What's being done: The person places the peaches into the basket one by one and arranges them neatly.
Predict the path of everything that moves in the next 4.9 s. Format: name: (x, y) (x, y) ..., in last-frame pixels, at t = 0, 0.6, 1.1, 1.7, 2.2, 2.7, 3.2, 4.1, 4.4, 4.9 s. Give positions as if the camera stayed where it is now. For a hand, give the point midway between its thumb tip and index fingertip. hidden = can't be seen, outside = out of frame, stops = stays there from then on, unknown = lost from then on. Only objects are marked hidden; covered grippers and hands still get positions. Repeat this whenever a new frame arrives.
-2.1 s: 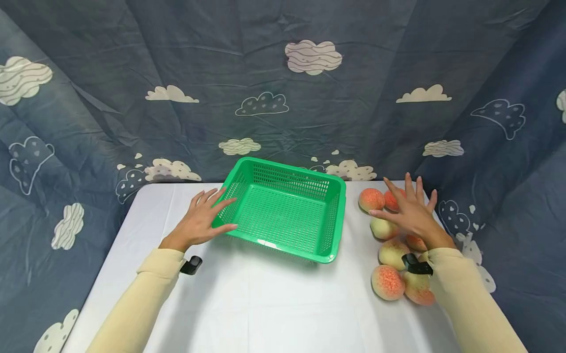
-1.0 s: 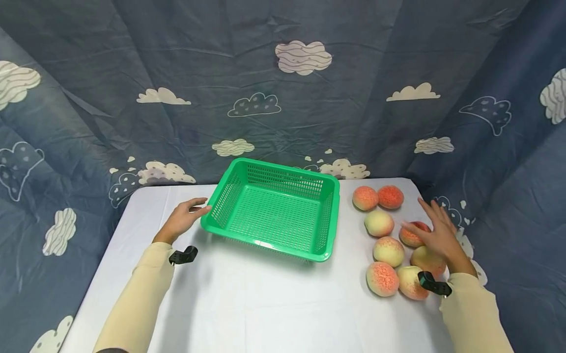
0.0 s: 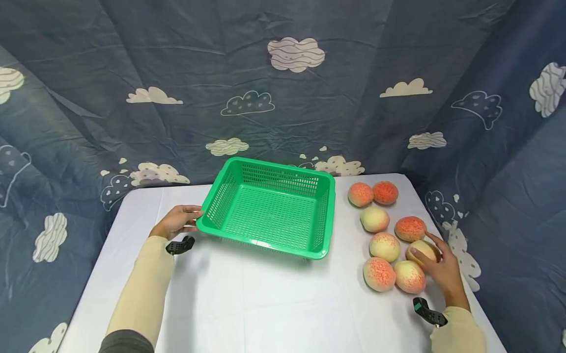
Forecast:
pale yellow peach with pink blush: (422, 254) (423, 254) (424, 254) (430, 241) (400, 214) (360, 193) (322, 180) (268, 178) (258, 187) (250, 189)
right hand: (426, 237) (431, 245) (432, 245) (439, 232) (406, 209) (366, 187) (328, 177) (276, 175) (265, 182) (256, 185)

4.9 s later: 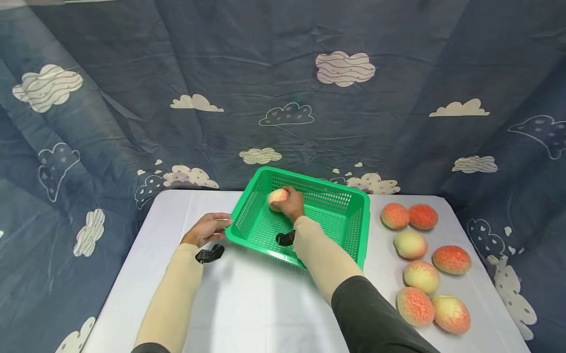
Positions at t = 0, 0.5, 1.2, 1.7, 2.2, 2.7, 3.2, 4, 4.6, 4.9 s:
yellow-pink peach with dark stem: (451, 314) (451, 314) (451, 314) (451, 314) (451, 314) (451, 314) (451, 314) (451, 314) (456, 320) (458, 326)
right hand: (286, 195) (289, 198) (284, 195) (288, 196) (302, 199) (336, 214) (391, 225) (461, 278) (454, 304) (453, 311)

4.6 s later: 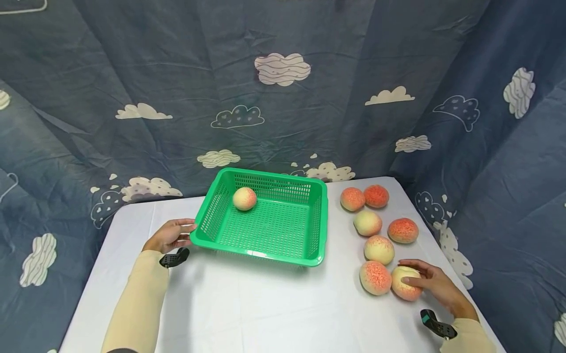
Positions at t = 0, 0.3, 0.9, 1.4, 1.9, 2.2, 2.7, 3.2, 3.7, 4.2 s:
yellow-pink peach with dark stem: (406, 282) (408, 287) (407, 256) (364, 213) (321, 193) (300, 189) (278, 190) (265, 198) (262, 202) (261, 200)
right hand: (406, 269) (405, 276) (409, 245) (366, 203) (323, 187) (301, 183) (280, 184) (267, 194) (264, 198) (272, 195)

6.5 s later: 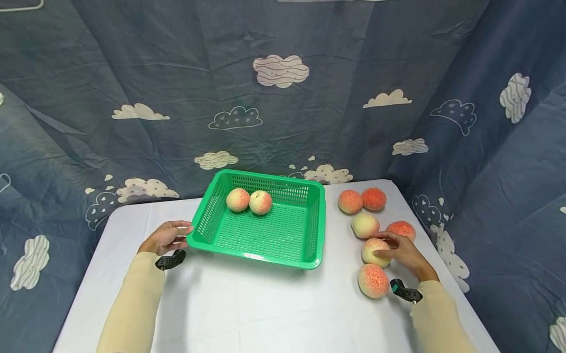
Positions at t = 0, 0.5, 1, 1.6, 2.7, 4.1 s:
speckled yellow and red peach: (377, 252) (377, 252) (377, 244) (358, 221) (300, 192) (281, 207)
right hand: (379, 241) (375, 244) (378, 236) (362, 213) (303, 188) (283, 204)

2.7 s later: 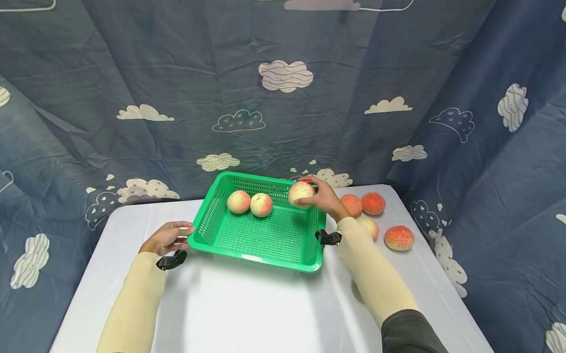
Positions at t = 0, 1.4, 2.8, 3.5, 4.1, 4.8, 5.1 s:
speckled yellow and red peach: (302, 195) (281, 209) (282, 220) stops
red-topped speckled peach: (373, 284) (373, 284) (373, 284) (373, 284) (374, 285) (369, 276) (366, 264)
right hand: (304, 191) (284, 207) (335, 215) (371, 258) (375, 278) (370, 268) (370, 255)

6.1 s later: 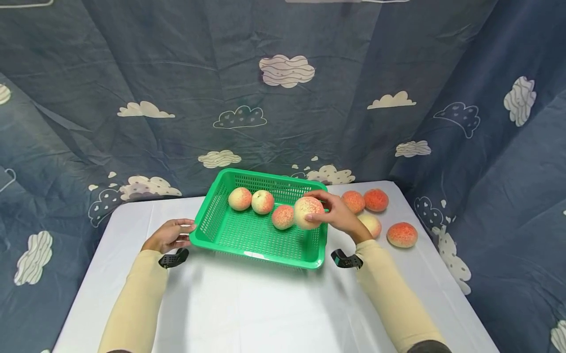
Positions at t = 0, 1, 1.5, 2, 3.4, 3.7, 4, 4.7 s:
red-topped speckled peach: (309, 213) (254, 199) (237, 209) (231, 216) stops
right hand: (313, 205) (257, 193) (241, 204) (235, 212) (250, 211) (265, 211) (284, 210) (340, 206)

